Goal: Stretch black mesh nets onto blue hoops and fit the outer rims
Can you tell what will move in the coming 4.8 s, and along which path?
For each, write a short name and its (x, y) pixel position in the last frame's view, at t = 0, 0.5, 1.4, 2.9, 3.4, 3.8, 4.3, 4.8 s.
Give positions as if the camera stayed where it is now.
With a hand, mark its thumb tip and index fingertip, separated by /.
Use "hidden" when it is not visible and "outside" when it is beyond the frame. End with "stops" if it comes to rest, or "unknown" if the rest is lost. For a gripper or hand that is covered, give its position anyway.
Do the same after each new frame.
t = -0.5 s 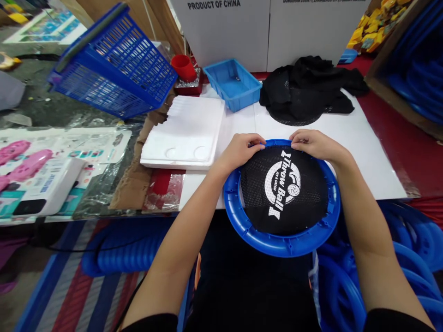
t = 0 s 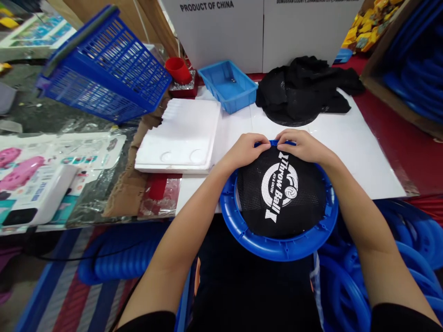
left hand: (269, 145)/(271, 149) (269, 145)/(270, 147) (263, 151)/(261, 147) (254, 149)/(254, 150) (253, 149)/(253, 152) (256, 149)/(257, 152) (264, 145)/(265, 148) (260, 144)/(260, 148)
right hand: (277, 148)/(277, 151) (276, 145)/(278, 149) (301, 132)/(299, 137) (282, 142)/(284, 145) (283, 141)/(280, 144) (280, 140)/(277, 144) (271, 142)/(269, 147) (271, 144)/(273, 147)

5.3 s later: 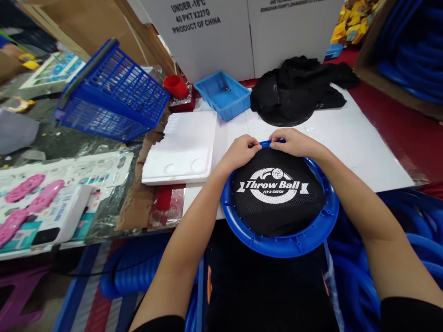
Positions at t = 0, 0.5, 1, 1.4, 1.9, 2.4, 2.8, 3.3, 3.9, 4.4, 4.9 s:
blue hoop with black Throw Ball mesh net: (280, 196) (279, 186) (287, 177) (281, 185) (275, 197) stops
left hand: (260, 146)/(260, 149) (255, 146)/(253, 148) (258, 145)/(256, 146) (257, 144)/(255, 146) (255, 159)/(251, 159) (250, 151)/(252, 149) (248, 149)/(249, 147) (252, 147)/(255, 148) (261, 157)/(259, 156) (254, 148)/(256, 144) (252, 149)/(255, 150)
right hand: (271, 145)/(272, 148) (293, 141)/(294, 143) (289, 154)/(297, 148) (289, 153)/(296, 150) (280, 149)/(282, 149) (280, 145)/(284, 149) (280, 146)/(285, 150) (276, 145)/(277, 150) (270, 157)/(267, 156) (268, 147)/(271, 150) (269, 146)/(272, 148)

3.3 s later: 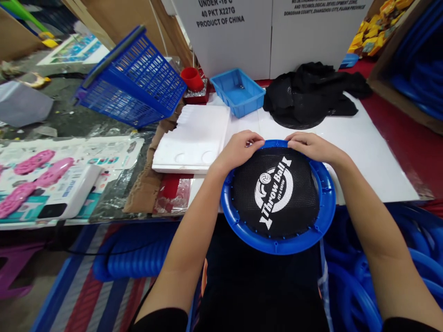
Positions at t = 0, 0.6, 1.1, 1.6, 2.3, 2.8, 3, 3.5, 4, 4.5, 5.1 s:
blue hoop with black Throw Ball mesh net: (278, 196) (278, 197) (279, 199) (280, 197) (279, 199) (277, 201) (277, 199) (278, 199) (277, 201) (285, 177) (286, 201)
left hand: (263, 145)/(266, 146) (271, 155)/(268, 154) (265, 146)/(266, 143) (262, 147)/(265, 148) (272, 150)/(275, 152) (275, 145)/(274, 148) (274, 146)/(275, 144) (271, 148)/(274, 149) (277, 151)/(278, 150) (254, 148)/(251, 151) (275, 167)/(269, 163)
right hand: (288, 145)/(287, 150) (280, 156)/(277, 156) (279, 147)/(281, 150) (279, 146)/(282, 149) (281, 147)/(283, 150) (282, 148)/(283, 150) (282, 147)/(283, 149) (282, 149)/(283, 150) (282, 149)/(283, 150) (301, 153)/(299, 147) (294, 159)/(299, 156)

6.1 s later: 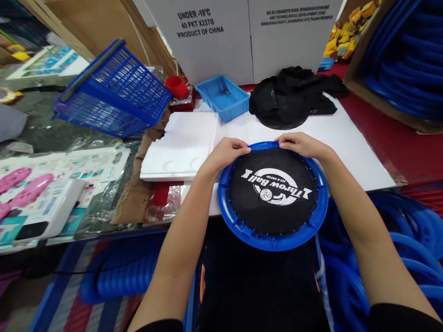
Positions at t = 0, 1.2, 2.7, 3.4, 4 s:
left hand: (252, 149)/(249, 152) (252, 153)/(251, 156) (255, 148)/(255, 150) (258, 151)/(259, 150) (257, 148)/(261, 150)
right hand: (279, 146)/(280, 149) (280, 149)/(280, 151) (270, 146)/(269, 149) (273, 151)/(276, 153) (265, 149)/(266, 151)

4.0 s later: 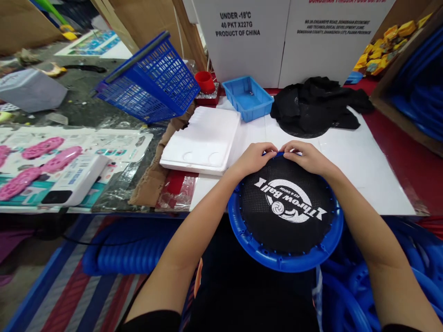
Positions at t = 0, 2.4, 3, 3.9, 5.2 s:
blue hoop with black Throw Ball mesh net: (285, 210) (283, 200) (292, 196) (290, 199) (297, 199)
smooth blue outer rim ring: hidden (371, 140) (305, 187) (299, 189) (300, 194)
left hand: (276, 153)/(279, 155) (273, 234)/(268, 217) (301, 244)/(293, 216) (272, 226)/(279, 200) (280, 221)/(286, 195)
right hand: (284, 155)/(284, 158) (398, 190)/(380, 180) (342, 245)/(331, 213) (359, 266)/(335, 233) (348, 271)/(332, 246)

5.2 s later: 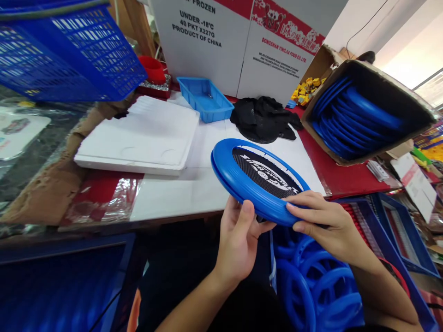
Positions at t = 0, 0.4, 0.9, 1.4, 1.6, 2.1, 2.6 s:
blue hoop with black Throw Ball mesh net: (260, 182) (261, 179) (242, 196) (238, 200) (240, 207) (244, 235) (243, 242)
smooth blue outer rim ring: (262, 179) (262, 177) (242, 196) (238, 200) (240, 207) (244, 236) (243, 245)
left hand: (250, 196)/(252, 182) (246, 191)/(250, 179) (234, 223)/(224, 214) (229, 234)/(217, 222) (225, 239)/(215, 227) (195, 247)/(193, 221) (213, 259)/(217, 226)
right hand: (293, 225)/(284, 207) (290, 219)/(276, 204) (279, 218)/(284, 201) (284, 213)/(279, 210) (285, 214)/(281, 207) (291, 237)/(286, 219) (275, 247)/(264, 221)

